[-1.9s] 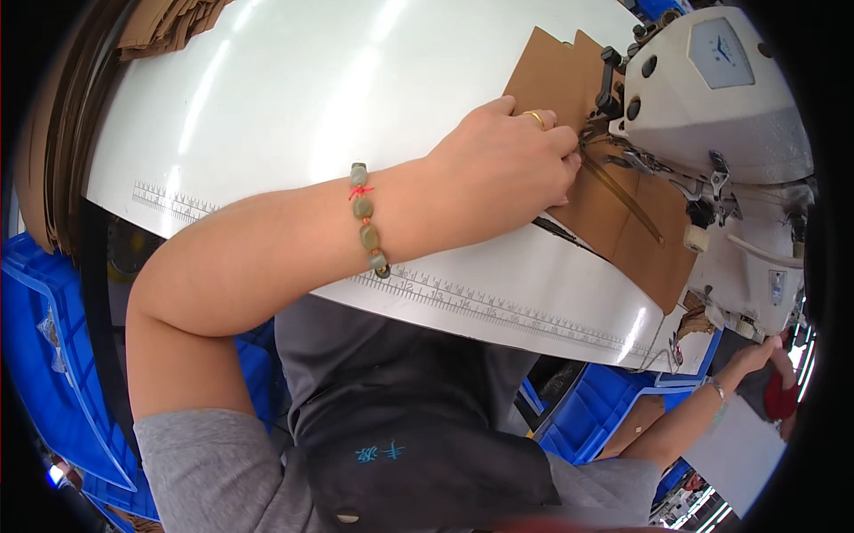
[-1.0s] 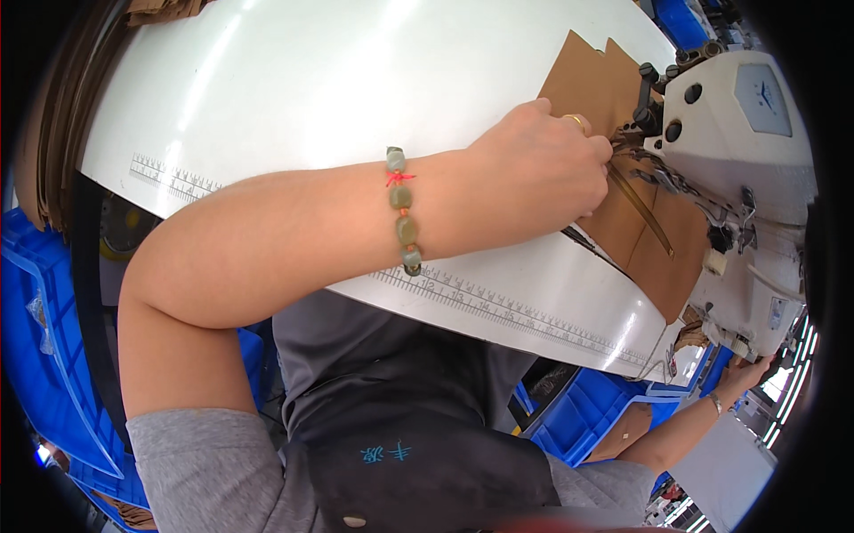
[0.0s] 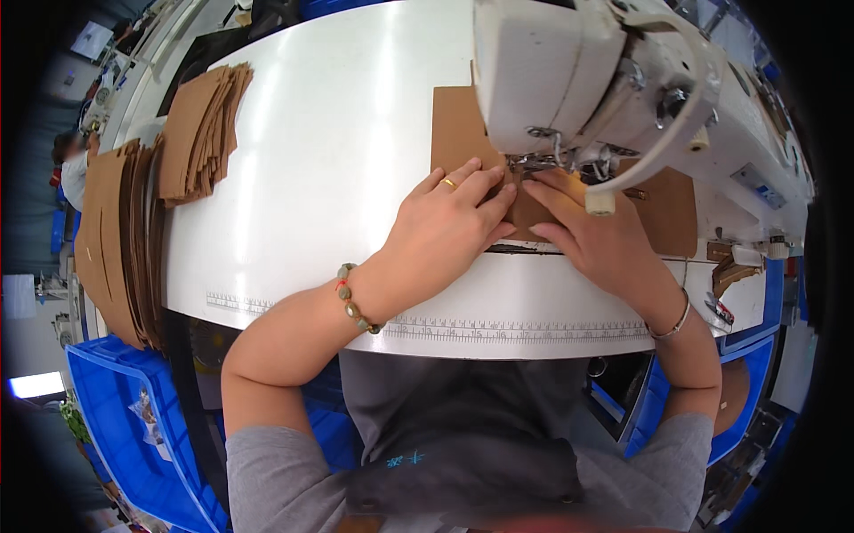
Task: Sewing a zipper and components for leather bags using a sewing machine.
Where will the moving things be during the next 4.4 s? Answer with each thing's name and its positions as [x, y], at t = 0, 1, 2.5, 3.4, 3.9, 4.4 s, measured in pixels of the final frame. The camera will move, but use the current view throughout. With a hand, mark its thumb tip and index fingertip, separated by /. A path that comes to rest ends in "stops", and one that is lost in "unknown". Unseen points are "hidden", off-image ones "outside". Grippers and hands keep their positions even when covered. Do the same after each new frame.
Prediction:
brown leather panel with gold zipper: [567, 173] [573, 193] [562, 264] [542, 274] [540, 279] [538, 261]
left hand: [503, 228]/[511, 187] [492, 223]/[493, 196] [476, 197]/[481, 164] [495, 270]/[502, 192] [496, 266]/[504, 190] [493, 264]/[496, 187]
right hand: [548, 229]/[545, 195] [518, 229]/[529, 194] [509, 261]/[521, 230] [519, 265]/[524, 201] [519, 277]/[530, 196] [512, 293]/[524, 198]

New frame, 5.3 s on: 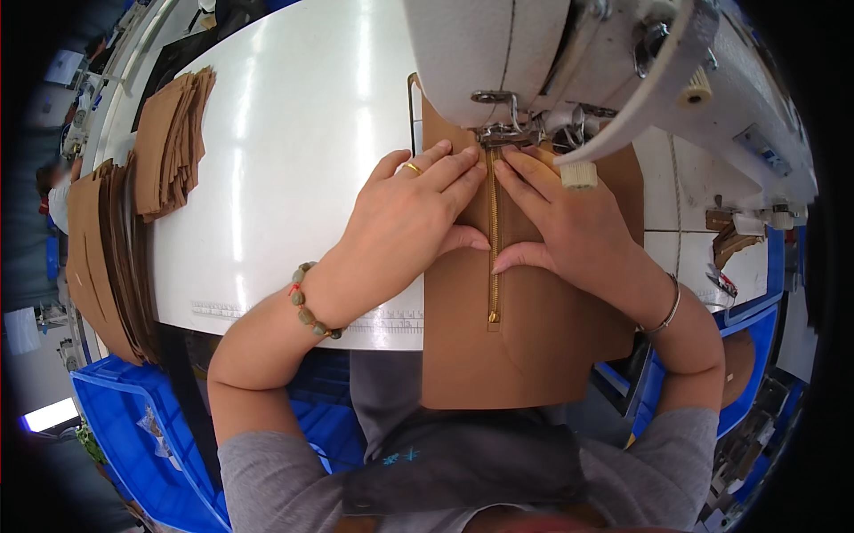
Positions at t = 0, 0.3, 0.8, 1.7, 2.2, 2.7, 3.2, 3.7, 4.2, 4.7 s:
brown leather panel with gold zipper: [523, 237] [523, 233] [530, 230] [527, 235] [535, 233] [560, 213] [556, 215] [548, 221] [538, 232] [523, 237]
left hand: [475, 241]/[480, 163] [475, 240]/[479, 163] [479, 232]/[476, 155] [462, 325]/[478, 302] [483, 336]/[486, 314] [494, 330]/[485, 322] [489, 334]/[486, 320] [483, 336]/[481, 319] [458, 356]/[481, 325] [439, 358]/[455, 329]
right hand: [500, 270]/[505, 164] [499, 269]/[505, 161] [498, 372]/[489, 294] [556, 363]/[521, 312] [689, 231]/[670, 191] [630, 298]/[618, 276] [628, 207]/[607, 185] [588, 296]/[584, 259] [673, 268]/[676, 246] [505, 356]/[489, 315]

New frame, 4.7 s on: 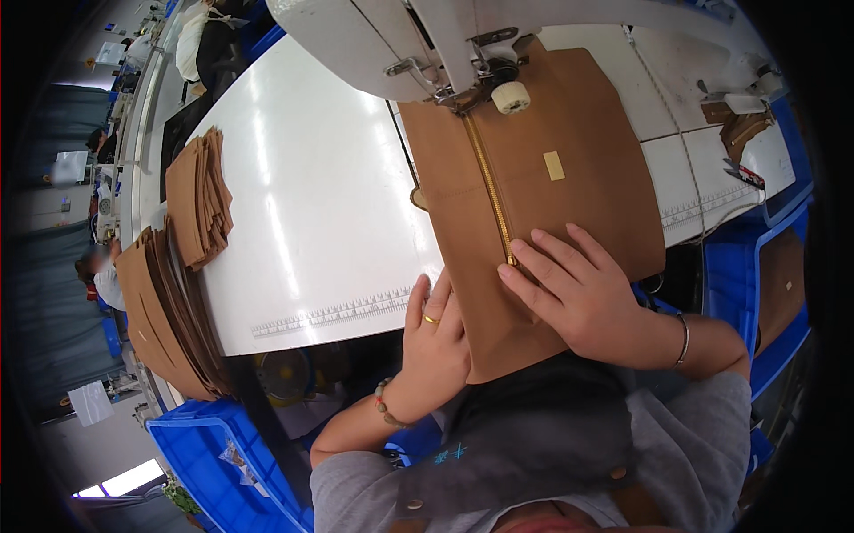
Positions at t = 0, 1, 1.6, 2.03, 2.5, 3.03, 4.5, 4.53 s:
brown leather panel with gold zipper: [527, 187] [522, 171] [520, 165] [518, 143] [511, 132] [511, 133] [495, 113] [495, 112]
left hand: [483, 325]/[490, 292] [501, 280]/[478, 196] [506, 271]/[482, 188] [491, 222]/[464, 138] [489, 202]/[459, 129] [485, 231]/[477, 179] [476, 170]/[462, 133] [475, 169]/[461, 132]
right hand: [541, 305]/[513, 267] [529, 279]/[506, 200] [533, 272]/[508, 191] [514, 217]/[488, 143] [506, 198]/[486, 134] [529, 230]/[511, 177] [507, 187]/[489, 129] [506, 187]/[487, 128]

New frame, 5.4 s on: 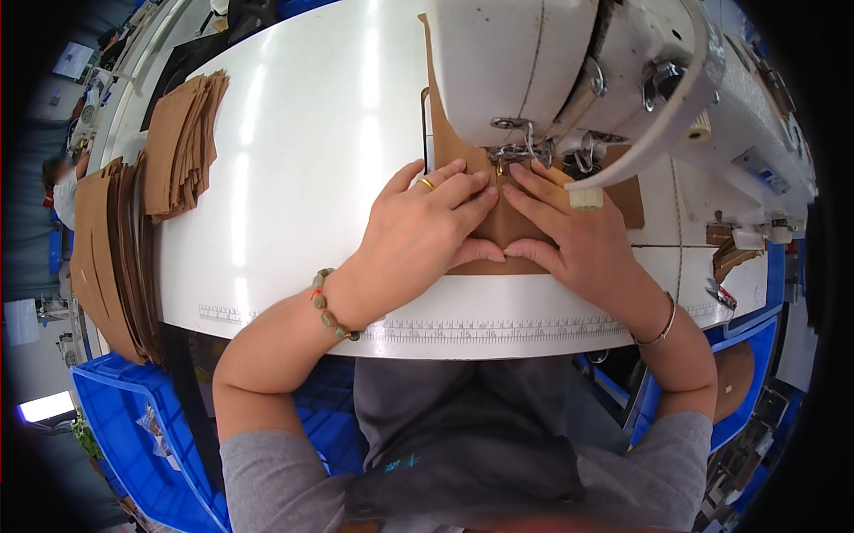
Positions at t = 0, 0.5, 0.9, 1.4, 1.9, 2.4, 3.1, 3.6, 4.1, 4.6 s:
brown leather panel with gold zipper: [518, 167] [516, 172] [514, 179] [515, 173] [536, 185] [546, 221] [540, 217] [542, 216] [545, 216] [556, 215]
left hand: [490, 256]/[491, 193] [495, 236]/[491, 176] [491, 236]/[491, 174] [492, 231]/[492, 171] [487, 220]/[484, 179] [490, 257]/[492, 191] [494, 261]/[491, 192] [495, 252]/[488, 187] [495, 246]/[489, 183] [495, 243]/[487, 181]
right hand: [511, 252]/[515, 196] [511, 237]/[509, 171] [512, 232]/[512, 172] [511, 226]/[516, 174] [541, 234]/[549, 197] [524, 244]/[527, 221] [516, 246]/[532, 197] [515, 237]/[522, 173] [519, 239]/[526, 174] [565, 154]/[575, 130]

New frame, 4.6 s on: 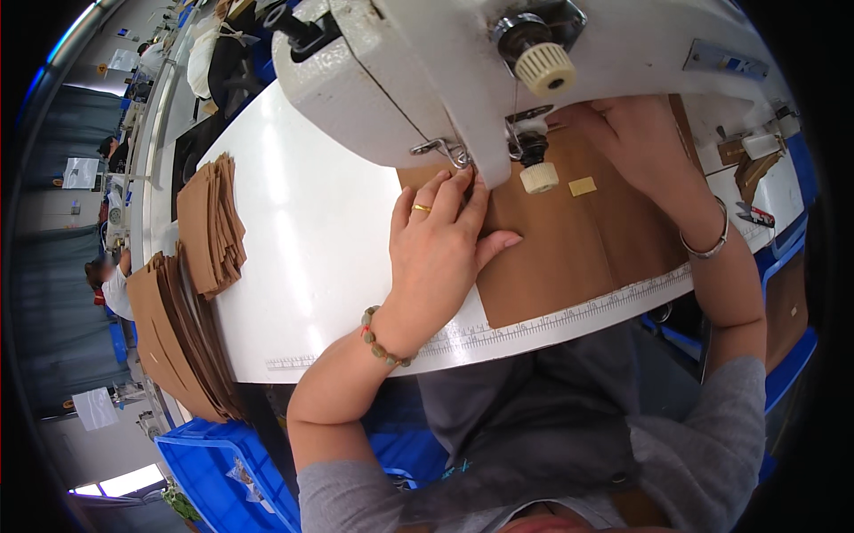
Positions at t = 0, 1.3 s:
brown leather panel with gold zipper: [554, 193] [563, 170]
left hand: [508, 238]/[481, 182] [493, 221]/[483, 174]
right hand: [537, 132]/[542, 103] [414, 304]/[446, 142]

